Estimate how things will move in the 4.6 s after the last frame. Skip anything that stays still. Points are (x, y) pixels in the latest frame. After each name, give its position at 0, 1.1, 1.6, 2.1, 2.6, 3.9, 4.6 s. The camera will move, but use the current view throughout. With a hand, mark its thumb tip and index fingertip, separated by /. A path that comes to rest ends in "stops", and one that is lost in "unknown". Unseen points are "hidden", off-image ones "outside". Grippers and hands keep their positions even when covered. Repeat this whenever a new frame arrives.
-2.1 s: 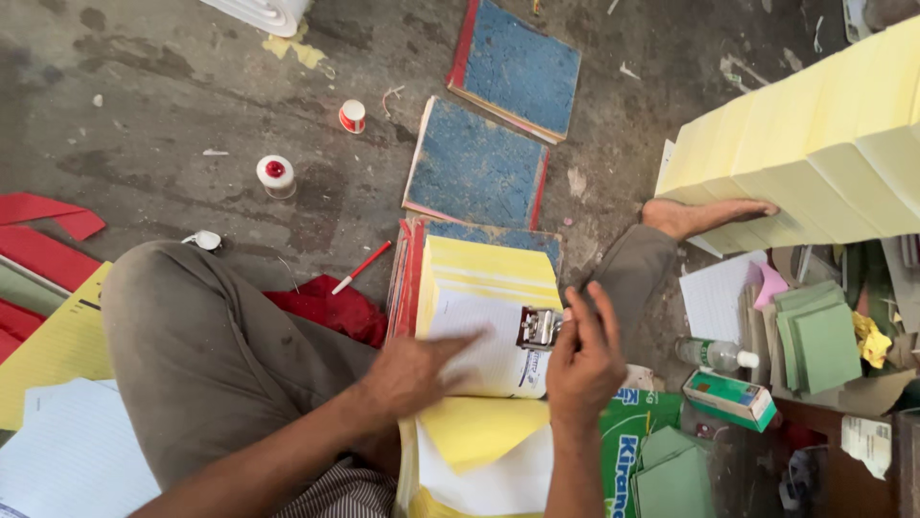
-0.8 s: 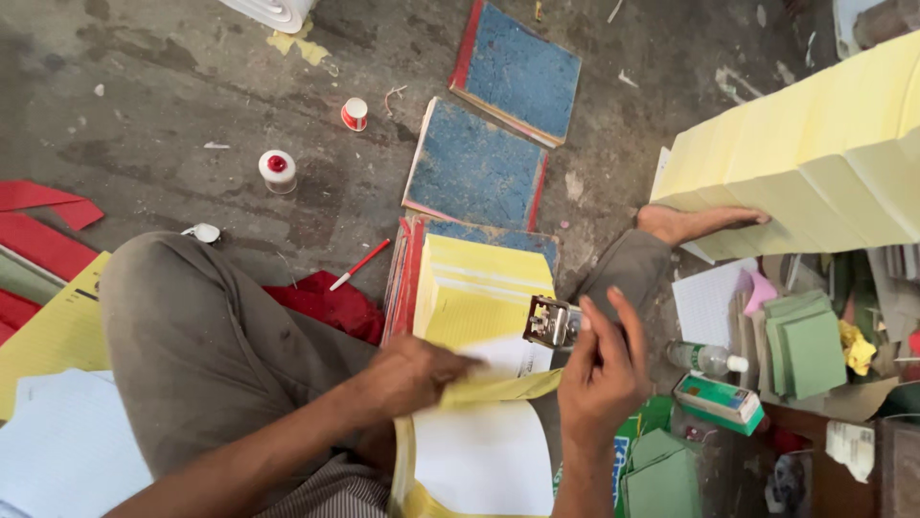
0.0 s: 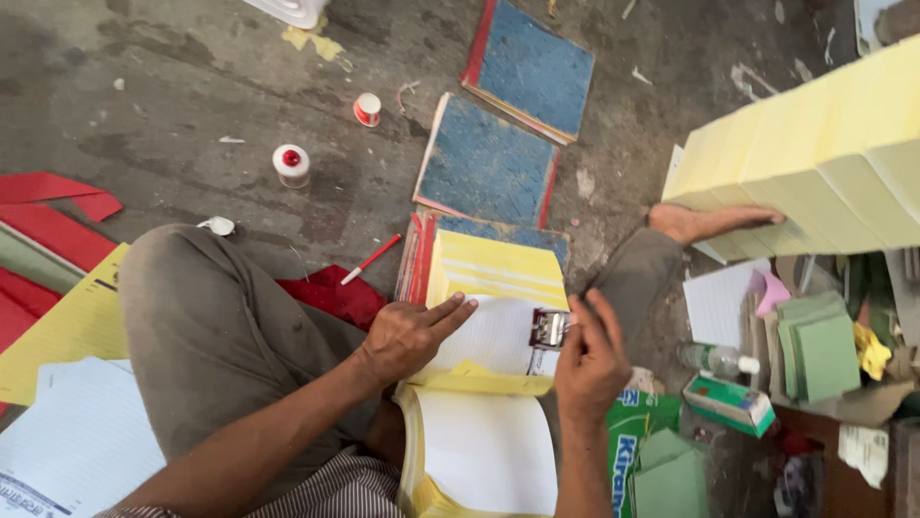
left hand: (439, 322)/(471, 296) (456, 351)/(482, 335) (459, 373)/(484, 356) (451, 390)/(485, 371) (460, 390)/(490, 369) (438, 330)/(465, 309) (469, 391)/(488, 362)
right hand: (576, 320)/(574, 297) (603, 324)/(600, 306) (594, 324)/(594, 305) (595, 321)/(593, 303) (597, 327)/(595, 308) (583, 324)/(580, 301) (581, 326)/(579, 303)

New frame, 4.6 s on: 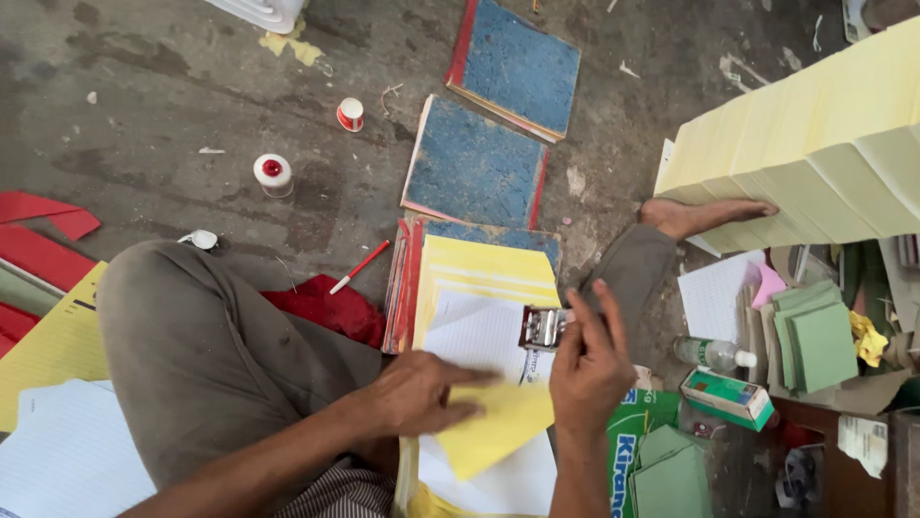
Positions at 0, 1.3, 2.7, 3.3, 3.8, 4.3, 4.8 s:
metal numbering stamp: (545, 328) (556, 323) (540, 328) (579, 325) (545, 329) (537, 325) (534, 325)
left hand: (464, 393)/(484, 364) (440, 356)/(471, 338) (428, 333)/(457, 302) (454, 411)/(479, 406) (431, 336)/(457, 308) (432, 329)/(456, 301) (444, 344)/(452, 311)
right hand: (576, 327)/(574, 303) (593, 326)/(589, 307) (571, 320)/(568, 294) (615, 314)/(616, 295) (572, 314)/(572, 292) (569, 310)/(566, 285) (559, 314)/(554, 291)

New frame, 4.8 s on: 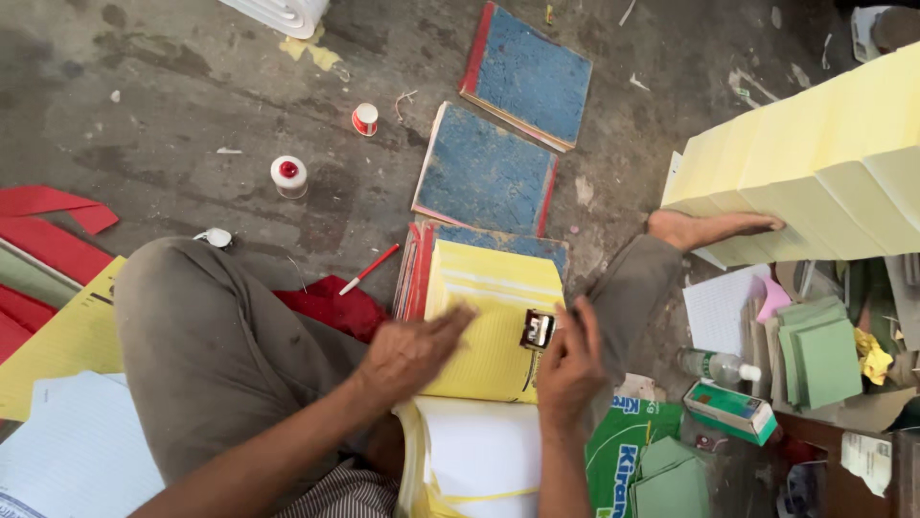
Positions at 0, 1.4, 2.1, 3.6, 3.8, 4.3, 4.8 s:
metal numbering stamp: (542, 331) (547, 338) (558, 327) (563, 330) (547, 345) (540, 339) (537, 338)
left hand: (452, 348)/(461, 316) (459, 345)/(473, 313) (442, 339)/(471, 320) (465, 370)/(491, 352) (468, 368)/(479, 329) (451, 332)/(469, 304) (457, 336)/(470, 300)
right hand: (566, 321)/(562, 298) (577, 329)/(573, 303) (592, 330)/(587, 306) (601, 335)/(599, 318) (577, 334)/(574, 312) (571, 328)/(565, 306) (563, 318)/(557, 303)

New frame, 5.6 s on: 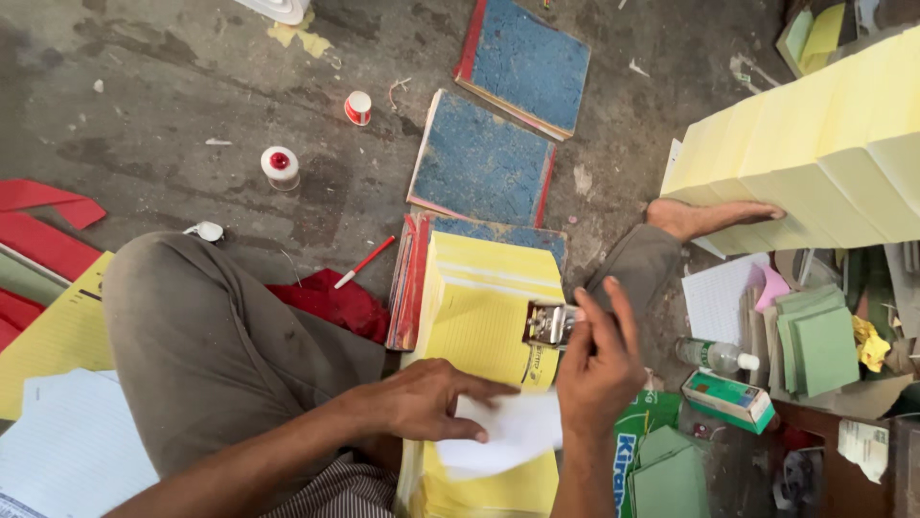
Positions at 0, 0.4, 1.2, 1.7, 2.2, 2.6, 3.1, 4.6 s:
left hand: (472, 433)/(505, 390) (475, 389)/(500, 361) (441, 328)/(475, 301) (439, 320)/(468, 299) (441, 326)/(471, 307) (442, 328)/(477, 302) (444, 332)/(478, 304) (448, 335)/(472, 310)
right hand: (585, 324)/(582, 304) (594, 325)/(592, 306) (573, 320)/(565, 298) (574, 320)/(569, 299) (584, 330)/(582, 306) (571, 330)/(563, 308) (575, 331)/(570, 310) (597, 327)/(594, 309)

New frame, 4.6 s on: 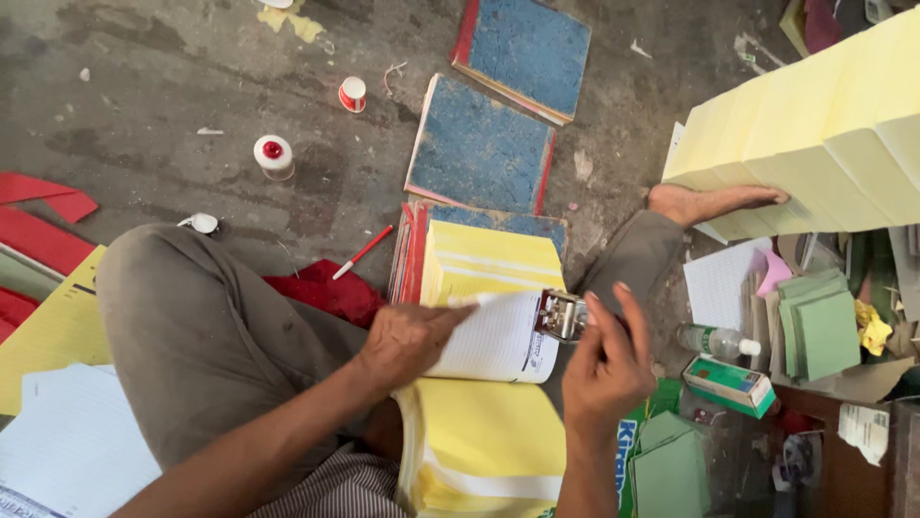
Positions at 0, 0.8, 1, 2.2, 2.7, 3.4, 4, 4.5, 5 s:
metal numbering stamp: (562, 315) (545, 330) (566, 316) (538, 322) (542, 325) (562, 314) (552, 315) stops
left hand: (449, 325)/(473, 300) (441, 319)/(475, 293) (462, 355)/(493, 332) (454, 317)/(465, 286) (442, 315)/(470, 288) (464, 357)/(489, 342) (476, 417)/(509, 381) (478, 377)/(495, 324) (471, 395)/(494, 358)
right hand: (600, 319)/(597, 300) (568, 315)/(563, 297) (607, 319)/(602, 302) (568, 308)/(561, 289) (573, 313)/(567, 293) (602, 318)/(596, 300) (582, 315)/(577, 293) stops

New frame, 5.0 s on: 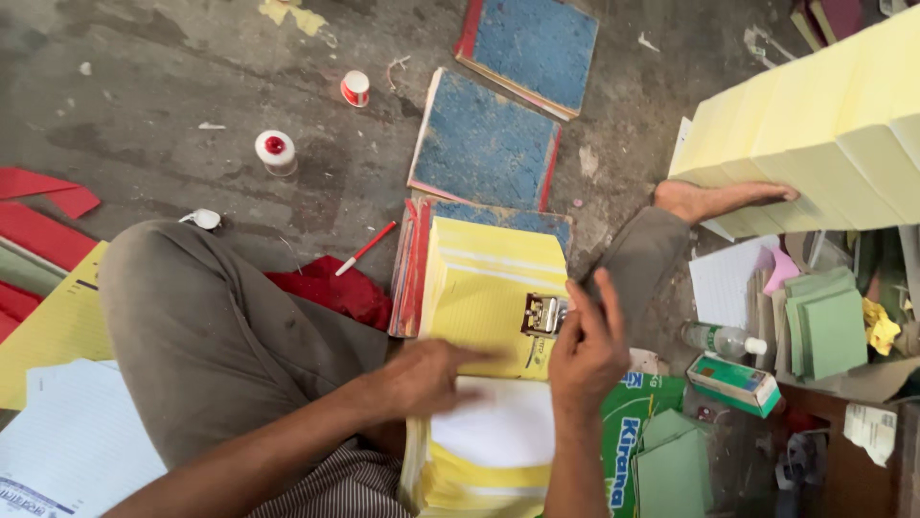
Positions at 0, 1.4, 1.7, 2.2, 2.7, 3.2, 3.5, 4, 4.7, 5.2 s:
left hand: (471, 392)/(494, 355) (455, 322)/(467, 289) (463, 392)/(498, 371) (464, 387)/(494, 372) (467, 401)/(501, 363) (471, 423)/(503, 397) (443, 323)/(468, 299) (442, 323)/(469, 307) (470, 363)/(486, 318) (464, 362)/(479, 327)
right hand: (578, 310)/(572, 287) (571, 314)/(565, 289) (597, 316)/(594, 295) (590, 311)/(586, 290) (584, 311)/(581, 291) (585, 311)/(578, 291) (593, 321)/(586, 298) (598, 321)/(592, 301) (571, 308)/(564, 285) (568, 310)/(563, 287)

